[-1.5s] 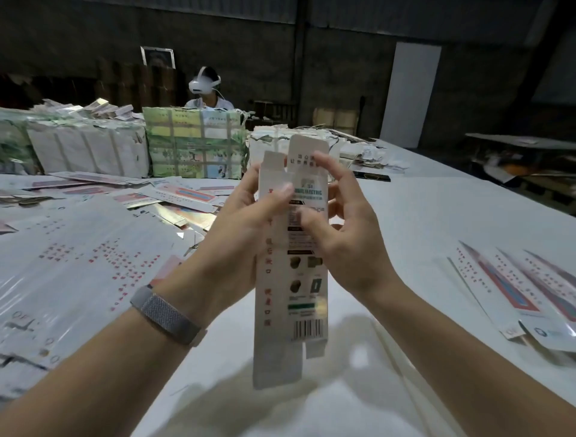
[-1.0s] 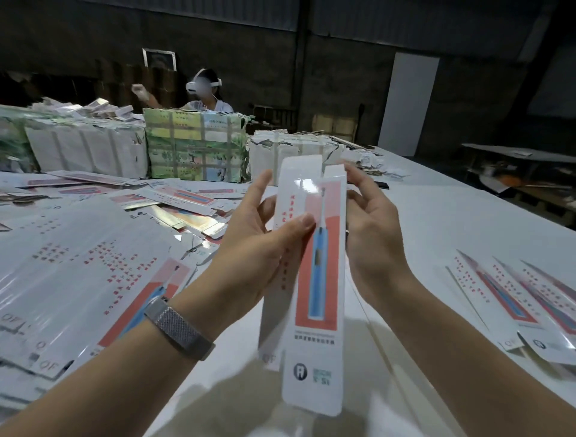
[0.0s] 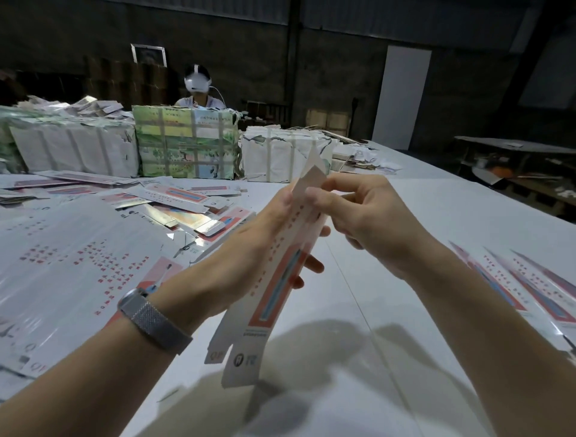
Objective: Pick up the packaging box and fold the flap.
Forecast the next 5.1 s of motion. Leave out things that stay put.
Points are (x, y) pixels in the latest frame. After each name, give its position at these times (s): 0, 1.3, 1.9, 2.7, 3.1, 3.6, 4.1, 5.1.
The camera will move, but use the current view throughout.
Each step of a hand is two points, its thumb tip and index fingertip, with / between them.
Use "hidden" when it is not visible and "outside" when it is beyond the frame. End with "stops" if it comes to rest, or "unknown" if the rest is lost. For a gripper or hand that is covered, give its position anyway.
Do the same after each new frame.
white and red toothbrush box: (275, 275) (304, 262) (304, 256) (298, 284) (300, 288) (298, 278) (302, 271) (320, 282)
left hand: (294, 194)/(326, 207) (299, 203)/(287, 161) (291, 197)/(286, 150) (298, 203)/(280, 158) (303, 207)/(292, 157) (311, 213)/(294, 150) (304, 208)/(295, 151) (308, 204)/(304, 181)
right hand: (308, 190)/(306, 207) (308, 172)/(302, 152) (306, 180)/(297, 154) (313, 197)/(304, 175) (319, 174)/(293, 177) (323, 171)/(300, 169) (331, 164)/(297, 164) (313, 181)/(299, 178)

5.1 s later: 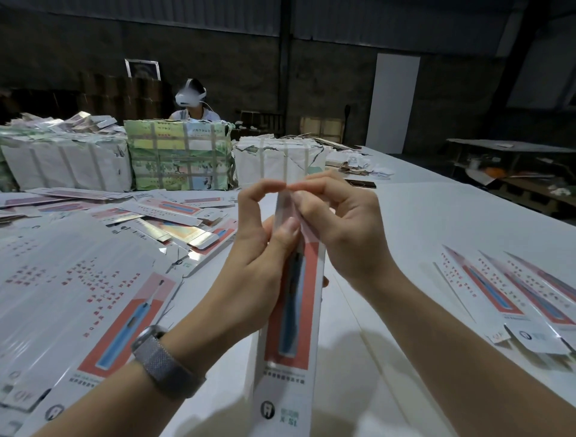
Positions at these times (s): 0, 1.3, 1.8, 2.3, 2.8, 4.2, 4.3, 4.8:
white and red toothbrush box: (292, 311) (480, 286) (464, 303) stops
white and red toothbrush box: (121, 338) hidden (119, 359) (156, 307) (254, 306) (251, 292) (253, 308) (259, 318)
left hand: (296, 217)/(291, 194) (238, 275)/(244, 259) (176, 293)/(176, 287) (190, 269)/(206, 246) (265, 207)/(264, 171) (282, 220)/(288, 178) (283, 191)/(293, 193) (273, 204)/(321, 243)
right hand: (301, 193)/(287, 191) (426, 248)/(419, 233) (290, 265)/(282, 256) (268, 273)/(258, 265) (279, 206)/(287, 166) (276, 196)/(276, 178) (272, 197)/(274, 197) (277, 191)/(302, 220)

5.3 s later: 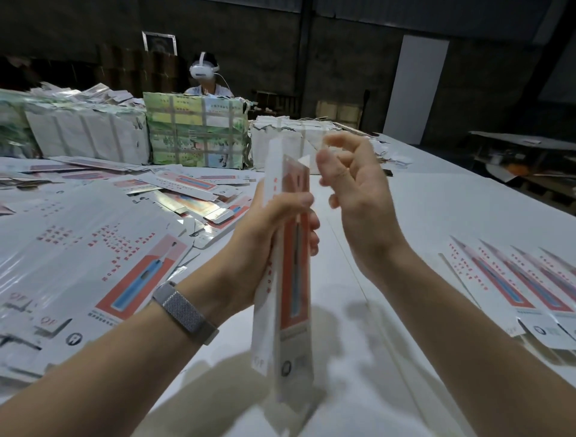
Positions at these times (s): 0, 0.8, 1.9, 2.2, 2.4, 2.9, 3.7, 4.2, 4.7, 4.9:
white and red toothbrush box: (288, 270) (307, 269) (309, 288) (308, 288) (302, 287) (295, 293) (345, 261) (442, 284) (474, 273) (474, 273)
white and red toothbrush box: (132, 287) (132, 287) (132, 287) (132, 287) (132, 287) (132, 287) (132, 287) (132, 287) (132, 287) (146, 300)
left hand: (315, 200)/(317, 203) (291, 175)/(286, 142) (307, 196)/(304, 167) (312, 197)/(311, 167) (313, 199)/(313, 160) (308, 201)/(311, 184) (315, 191)/(309, 157) (275, 219)/(283, 205) (207, 265)/(185, 244) (197, 258)/(185, 247)
right hand: (318, 151)/(316, 142) (313, 174)/(302, 150) (317, 175)/(303, 173) (324, 171)/(307, 173) (328, 169)/(311, 170) (329, 174)/(308, 173) (296, 210)/(308, 159) (416, 249)/(413, 243) (370, 221)/(365, 211) (314, 225)/(313, 221)

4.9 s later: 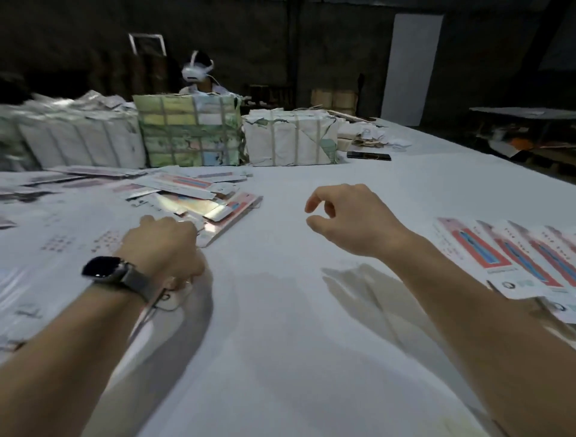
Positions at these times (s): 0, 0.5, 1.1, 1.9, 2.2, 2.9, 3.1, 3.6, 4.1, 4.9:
white and red toothbrush box: (148, 302) (160, 300) (251, 234) (291, 238) (279, 222) (282, 258) (285, 253) (283, 247) (298, 241) (307, 260)
left hand: (195, 257)/(183, 248) (177, 265)/(191, 258) (268, 189)/(285, 158) (311, 205)/(268, 145) (288, 216)/(299, 169) (289, 174)/(321, 216) (291, 163)/(326, 222) (319, 223)/(298, 139) (295, 172)/(264, 107) (294, 171)/(295, 154)
right hand: (308, 215)/(306, 212) (280, 237)/(274, 236) (287, 185)/(294, 157) (302, 172)/(295, 130) (299, 165)/(297, 132) (297, 156)/(300, 185) (300, 145)/(313, 182) (303, 140)/(328, 178) (301, 142)/(293, 119) (311, 158)/(297, 151)

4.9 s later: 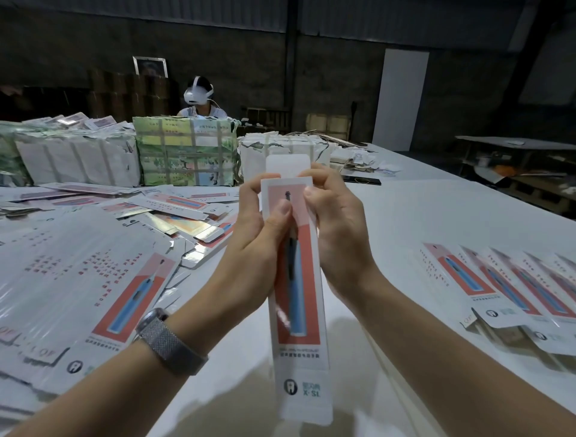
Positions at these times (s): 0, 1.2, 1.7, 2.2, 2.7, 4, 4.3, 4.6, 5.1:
white and red toothbrush box: (296, 288) (284, 302) (274, 300) (273, 306) (301, 272) (465, 283) stops
white and red toothbrush box: (126, 308) (126, 308) (126, 308) (126, 308) (126, 308) (151, 306) (149, 314) (140, 317) (209, 249)
left hand: (287, 200)/(288, 183) (301, 215)/(285, 160) (292, 207)/(282, 155) (294, 203)/(287, 167) (264, 173)/(259, 167) (196, 279)/(195, 270) (187, 278)/(199, 263) (175, 276)/(188, 260) (233, 220)/(256, 184)
right hand: (303, 189)/(290, 181) (309, 187)/(286, 179) (307, 178)/(279, 175) (300, 191)/(281, 183) (264, 208)/(279, 144) (296, 239)/(289, 230) (275, 252)/(266, 247) (273, 256)/(265, 253) (273, 230)/(268, 210)

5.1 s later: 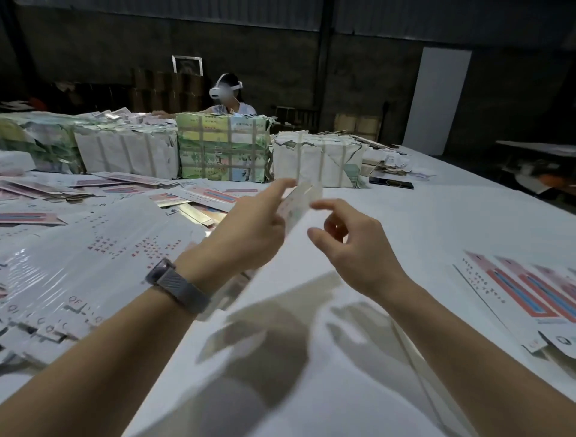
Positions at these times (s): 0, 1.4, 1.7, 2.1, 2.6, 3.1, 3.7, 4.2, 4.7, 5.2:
white and red toothbrush box: (265, 239) (317, 259) (316, 266) (310, 263) (316, 255) (339, 260) (338, 274) (353, 294) (340, 299) (338, 299)
left hand: (274, 214)/(298, 181) (321, 228)/(337, 182) (327, 234)/(350, 183) (349, 229)/(340, 173) (376, 258)/(343, 156) (349, 215)/(321, 134) (344, 208)/(331, 164) (348, 220)/(321, 151) (348, 224)/(331, 158) (350, 231)/(341, 158)
right hand: (312, 227)/(308, 207) (326, 185)/(337, 178) (331, 175)/(349, 197) (333, 182)/(332, 201) (346, 166)/(349, 194) (349, 152)/(356, 142) (352, 177)/(339, 170) (361, 192)/(347, 174) (343, 186)/(326, 181) (355, 180)/(338, 177)

